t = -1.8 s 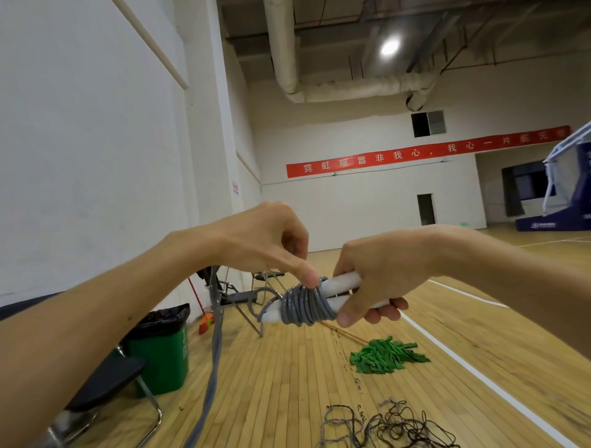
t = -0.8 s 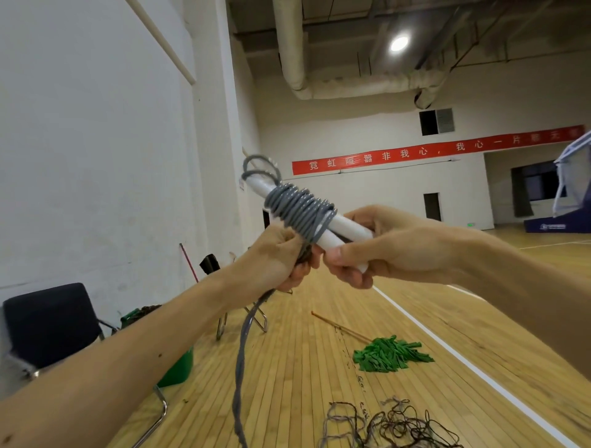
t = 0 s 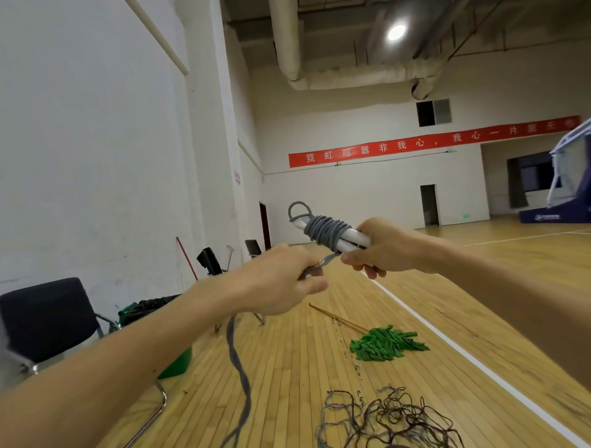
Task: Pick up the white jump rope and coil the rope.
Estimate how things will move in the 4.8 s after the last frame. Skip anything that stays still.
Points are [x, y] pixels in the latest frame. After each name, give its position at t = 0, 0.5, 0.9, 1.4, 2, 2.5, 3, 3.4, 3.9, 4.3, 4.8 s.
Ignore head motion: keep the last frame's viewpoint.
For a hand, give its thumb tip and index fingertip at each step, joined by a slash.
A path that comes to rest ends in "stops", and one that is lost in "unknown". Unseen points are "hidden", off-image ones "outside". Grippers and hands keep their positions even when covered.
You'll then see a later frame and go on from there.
white-handled jump rope with grey cord: [327, 233] [315, 295] [304, 303] [275, 262] [310, 204] [337, 243] [289, 284] [301, 219] [309, 246] [292, 286] [253, 380]
left hand: [332, 277]/[314, 290] [348, 270]/[341, 265] [334, 266]/[321, 267] [301, 247]/[280, 286] [321, 240]/[338, 252] [322, 237]/[322, 240] [315, 239]/[305, 248] [296, 245]/[296, 257] [301, 261]/[299, 259] [288, 281]/[262, 267] [251, 374]/[255, 382]
right hand: [341, 257]/[351, 262] [341, 314]/[352, 316] [336, 325]/[344, 322] [316, 303]/[313, 296] [320, 230]/[327, 238] [339, 263]/[352, 273] [319, 311]/[321, 307] [318, 256]/[314, 261] [310, 266]/[314, 276] [292, 306]/[294, 311] [248, 379]/[264, 403]

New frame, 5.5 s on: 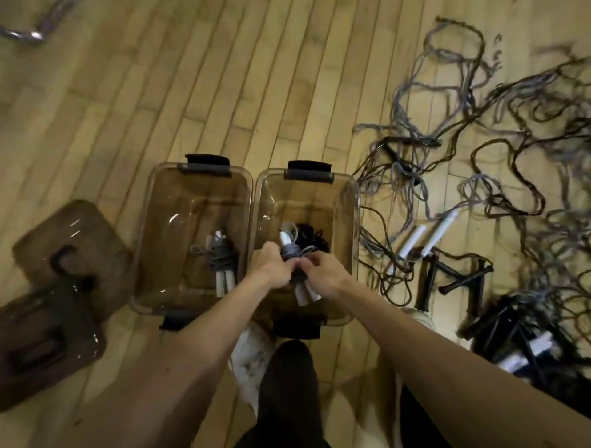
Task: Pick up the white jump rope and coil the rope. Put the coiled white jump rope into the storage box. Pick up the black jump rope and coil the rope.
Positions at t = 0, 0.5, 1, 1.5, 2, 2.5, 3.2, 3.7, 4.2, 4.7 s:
black jump rope: [440, 281] [440, 281] [440, 281] [435, 291] [485, 309] hidden hidden hidden hidden hidden
left hand: [299, 256]/[286, 256] [284, 265]/[280, 260] [453, 259]/[452, 268] [437, 271]/[434, 283] [485, 288]/[467, 298] unknown
right hand: [300, 256]/[296, 260] [299, 270]/[296, 281] [490, 250]/[482, 257] [441, 290]/[434, 292] [493, 269]/[473, 305] unknown

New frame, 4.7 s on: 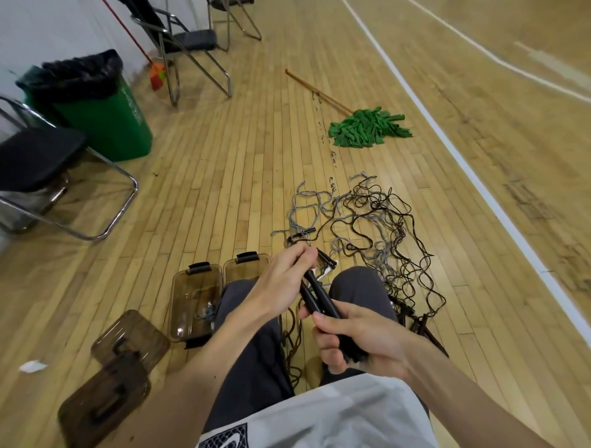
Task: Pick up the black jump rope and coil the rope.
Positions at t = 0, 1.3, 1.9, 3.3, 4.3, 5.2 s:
black jump rope: [323, 305] [340, 289] [325, 338] [366, 270] [338, 294] [355, 269]
left hand: [316, 247]/[311, 271] [322, 304]/[313, 297] [350, 321]/[347, 322] [338, 303]/[343, 290] [359, 270]/[355, 283] [332, 289]/[348, 285]
right hand: [309, 317]/[297, 318] [333, 300]/[340, 312] [327, 354]/[350, 358] [356, 276]/[359, 281] [338, 308]/[337, 313] [351, 272]/[350, 295]

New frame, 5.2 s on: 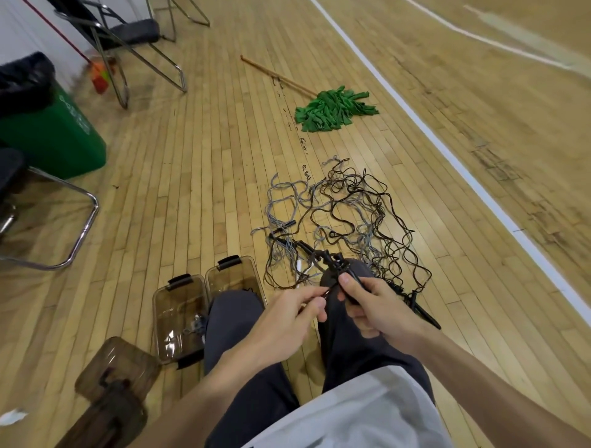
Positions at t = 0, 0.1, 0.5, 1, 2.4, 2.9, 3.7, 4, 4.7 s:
black jump rope: [343, 272] [339, 273] [333, 277] [333, 287] [344, 273] [378, 246] [322, 336] [312, 335] [365, 248]
left hand: [321, 296]/[337, 290] [317, 296]/[332, 295] [311, 302]/[320, 302] [318, 293]/[317, 284] [346, 265]/[343, 285] [341, 293]/[333, 319] [336, 276]/[333, 280] [357, 275]/[359, 283] [335, 277]/[336, 304]
right hand: [338, 275]/[341, 298] [334, 279]/[338, 301] [326, 295]/[339, 299] [326, 305]/[335, 310] [341, 284]/[355, 313] [372, 247]/[379, 277] [327, 330]/[350, 353] [319, 329]/[341, 353] [355, 275]/[372, 281]

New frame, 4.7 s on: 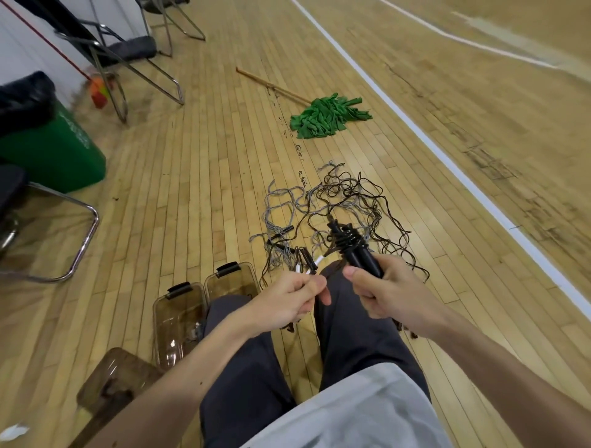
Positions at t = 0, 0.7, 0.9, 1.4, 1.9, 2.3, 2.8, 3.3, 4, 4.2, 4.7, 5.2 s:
black jump rope: [352, 247] [351, 256] [344, 264] [310, 324] [301, 343] [312, 317] [326, 278] [344, 267] [346, 269] [340, 280] [318, 345] [319, 333]
left hand: [325, 276]/[327, 303] [320, 291]/[312, 294] [324, 295]/[309, 297] [332, 303]/[311, 282] [334, 291]/[324, 290] [331, 293]/[315, 307] [314, 278]/[315, 312] [329, 301]/[327, 320] [325, 314]/[314, 335] [318, 312]/[312, 309] [342, 334]/[332, 333] [332, 298]/[330, 316]
right hand: [343, 272]/[359, 277] [346, 281]/[360, 286] [341, 288]/[353, 293] [316, 351]/[334, 352] [305, 380]/[338, 377] [322, 370]/[312, 370] [320, 308]/[320, 314] [338, 285]/[343, 305] [340, 302]/[352, 302] [333, 311]/[342, 309] [331, 372]/[343, 369] [328, 314]/[316, 357]

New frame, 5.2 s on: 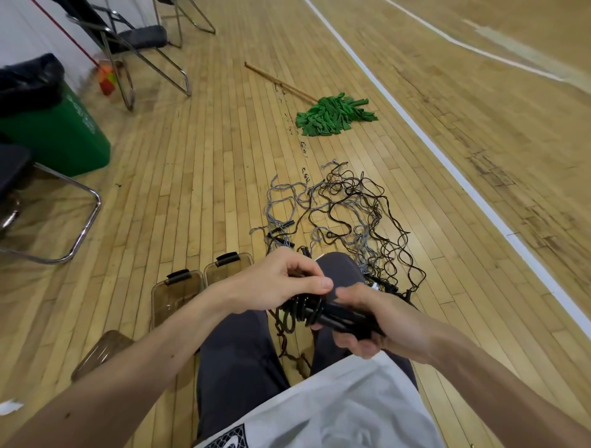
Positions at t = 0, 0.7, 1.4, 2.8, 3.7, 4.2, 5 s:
black jump rope: [319, 310] [300, 318] [339, 239] [302, 304] [340, 238] [331, 258] [301, 310]
left hand: [333, 278]/[330, 296] [336, 296]/[325, 311] [328, 273]/[317, 307] [321, 276]/[321, 280] [313, 268]/[314, 293] [323, 285]/[305, 291] [335, 302]/[327, 292]
right hand: [329, 291]/[315, 334] [314, 349]/[333, 358] [342, 256]/[351, 276] [314, 327]/[347, 339] [336, 266]/[339, 272] [330, 282]/[339, 291] [314, 332]/[343, 342]

